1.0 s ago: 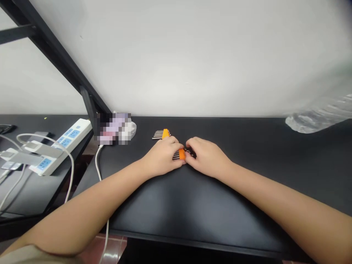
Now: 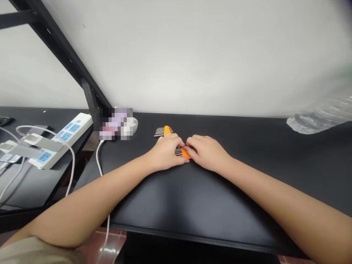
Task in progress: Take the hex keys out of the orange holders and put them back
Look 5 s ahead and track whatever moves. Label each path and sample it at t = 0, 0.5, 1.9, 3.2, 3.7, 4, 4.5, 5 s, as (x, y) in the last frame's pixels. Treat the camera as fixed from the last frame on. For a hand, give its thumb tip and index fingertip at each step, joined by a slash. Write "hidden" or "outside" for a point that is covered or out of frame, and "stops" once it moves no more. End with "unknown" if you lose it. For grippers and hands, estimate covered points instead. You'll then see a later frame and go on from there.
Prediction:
right hand: (187, 147)/(192, 151) (192, 146)/(196, 151) (202, 150)/(201, 146) (203, 155)/(205, 156) (205, 162)/(206, 162) (200, 152)/(206, 153) (203, 149)/(202, 145) (197, 145)/(197, 147)

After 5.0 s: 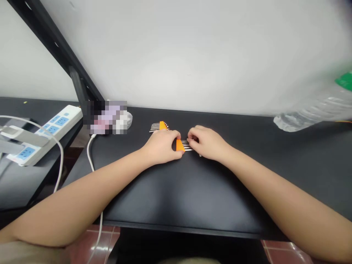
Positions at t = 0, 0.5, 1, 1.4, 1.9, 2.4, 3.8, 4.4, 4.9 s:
right hand: (192, 141)/(192, 143) (193, 143)/(189, 142) (195, 144)/(192, 144) (196, 143)/(196, 147) (201, 139)/(201, 143) (205, 139)/(204, 140) (200, 143)/(195, 137) (205, 137)/(197, 135) (197, 146)/(196, 141)

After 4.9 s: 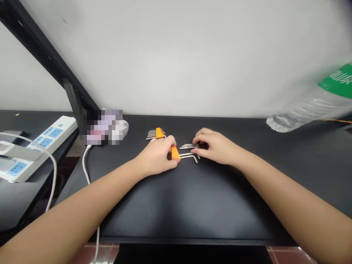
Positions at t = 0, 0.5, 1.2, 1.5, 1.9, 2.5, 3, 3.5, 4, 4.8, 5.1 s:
orange hex key holder: (175, 153) (174, 151) (166, 148) (183, 163) (183, 160) (182, 160) (179, 156) (175, 138) (177, 147) (173, 148) (168, 144)
largest silver hex key: (188, 157) (184, 155) (184, 152) (186, 152) (187, 151) (196, 159) (193, 159) (190, 144) (185, 151) (179, 155) (173, 152)
left hand: (177, 159)/(175, 152) (176, 157)/(179, 145) (167, 155)/(174, 142) (170, 150)/(173, 144) (176, 159)/(177, 158) (184, 167)/(177, 158) (178, 162)/(185, 151) (178, 144)/(177, 126) (182, 158)/(182, 141) (175, 155)/(178, 140) (170, 152)/(174, 137)
right hand: (194, 152)/(193, 147) (191, 154)/(186, 148) (196, 152)/(195, 152) (198, 155)/(198, 156) (200, 157)/(200, 157) (209, 163)/(209, 165) (202, 161)/(203, 161) (195, 143)/(197, 144) (188, 151)/(189, 153) (190, 153)/(192, 153) (198, 150)/(196, 151)

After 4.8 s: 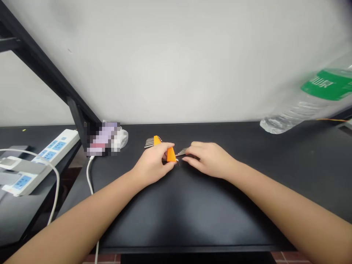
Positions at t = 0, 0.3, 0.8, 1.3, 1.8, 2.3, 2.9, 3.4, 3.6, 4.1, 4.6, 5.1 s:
large silver hex key: hidden (182, 154) (183, 158) (178, 156) (175, 159) (172, 158) (172, 159) (177, 164) (174, 162) stops
medium silver hex key: hidden hidden hidden hidden (183, 153) (187, 156) (177, 155) (177, 160) stops
medium silver hex key: hidden hidden hidden hidden hidden hidden hidden hidden hidden (187, 150) (182, 152) (179, 154)
left hand: (173, 162)/(174, 147) (168, 159)/(171, 144) (168, 159)/(170, 144) (172, 163)/(172, 148) (172, 163)/(173, 148) (169, 162)/(173, 148) (168, 163)/(173, 149) (173, 166)/(179, 155) (171, 164)/(177, 150) stops
right hand: (186, 159)/(189, 160) (194, 156)/(193, 157) (195, 158)/(194, 160) (188, 157)/(183, 160) (193, 153)/(189, 155) (196, 157)/(195, 159) (188, 156)/(184, 159) (183, 161)/(178, 161) (191, 152)/(189, 153) (196, 152)/(195, 154) (192, 153)/(190, 156) (190, 157)/(184, 162)

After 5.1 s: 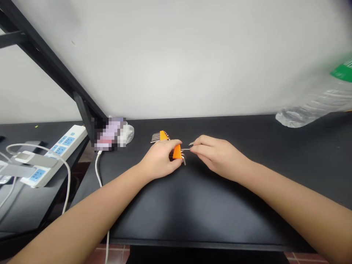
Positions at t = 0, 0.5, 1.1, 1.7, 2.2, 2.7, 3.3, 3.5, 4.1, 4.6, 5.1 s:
orange hex key holder: (177, 152) (181, 156) (179, 153) (180, 153) (179, 153) (179, 154) (186, 163) (187, 165) (183, 156) (180, 150) (181, 152)
largest silver hex key: (183, 160) (187, 165) (184, 162) (185, 163) (185, 162) (185, 162) (190, 174) (189, 176) (189, 167) (185, 159) (187, 162)
large silver hex key: (183, 156) (187, 162) (185, 158) (185, 159) (185, 158) (185, 159) (191, 171) (191, 173) (190, 162) (186, 156) (188, 158)
small silver hex key: hidden hidden (194, 144) (195, 145) (190, 149) (189, 149) (192, 160) (193, 162) (189, 153) (185, 146) (186, 149)
left hand: (180, 160)/(184, 145) (183, 163)/(188, 156) (181, 160)/(187, 145) (181, 160)/(187, 146) (181, 160)/(186, 146) (182, 161)/(186, 146) (187, 172)/(194, 164) (188, 173)/(196, 166) (185, 163)/(198, 156) (181, 158)/(188, 137) (184, 161)/(184, 143)
right hand: (199, 152)/(193, 158) (195, 157)/(190, 159) (204, 144)/(200, 145) (204, 144)/(203, 147) (202, 151)/(202, 154) (200, 150)/(195, 153) (192, 167)/(197, 159) (189, 166)/(198, 156) (204, 143)/(200, 143) (205, 152)/(204, 154) (200, 149)/(194, 152)

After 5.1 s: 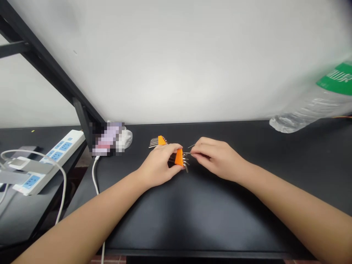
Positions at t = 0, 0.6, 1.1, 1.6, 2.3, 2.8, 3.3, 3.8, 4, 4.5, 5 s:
orange hex key holder: (179, 158) (178, 157) (180, 160) (183, 161) (183, 163) (184, 165) (186, 169) (182, 161) stops
largest silver hex key: (185, 167) (185, 166) (186, 170) (189, 173) (189, 175) (191, 178) (192, 181) (187, 173) stops
large silver hex key: (186, 164) (185, 163) (186, 167) (190, 168) (190, 171) (192, 172) (193, 175) (188, 168) stops
medium silver hex key: (186, 160) (184, 160) (186, 163) (190, 164) (190, 167) (191, 169) (193, 172) (188, 164) stops
thin silver hex key: (188, 153) (187, 152) (187, 156) (195, 158) (196, 159) (190, 157) (190, 161) (187, 156) (186, 156) hidden hidden
thinnest silver hex key: (191, 146) (191, 146) (191, 146) (191, 146) (191, 146) (191, 146) (191, 146) (192, 145) (194, 151) (188, 156) (187, 155)
left hand: (182, 166)/(182, 148) (181, 166)/(181, 149) (183, 169)/(185, 154) (186, 172)/(187, 158) (187, 173)/(189, 159) (189, 176)/(189, 161) (191, 179)/(192, 162) (183, 170)/(189, 154) (182, 169)/(188, 154) (182, 169)/(184, 153) (183, 169)/(185, 154)
right hand: (197, 154)/(192, 157) (199, 155)/(192, 158) (195, 159)/(191, 161) (195, 164)/(192, 158) (190, 164)/(192, 168) (193, 157)/(194, 161) (188, 160)/(196, 168) (200, 146)/(196, 144) (203, 151)/(202, 153) (201, 159)/(200, 163) (200, 158)/(198, 162)

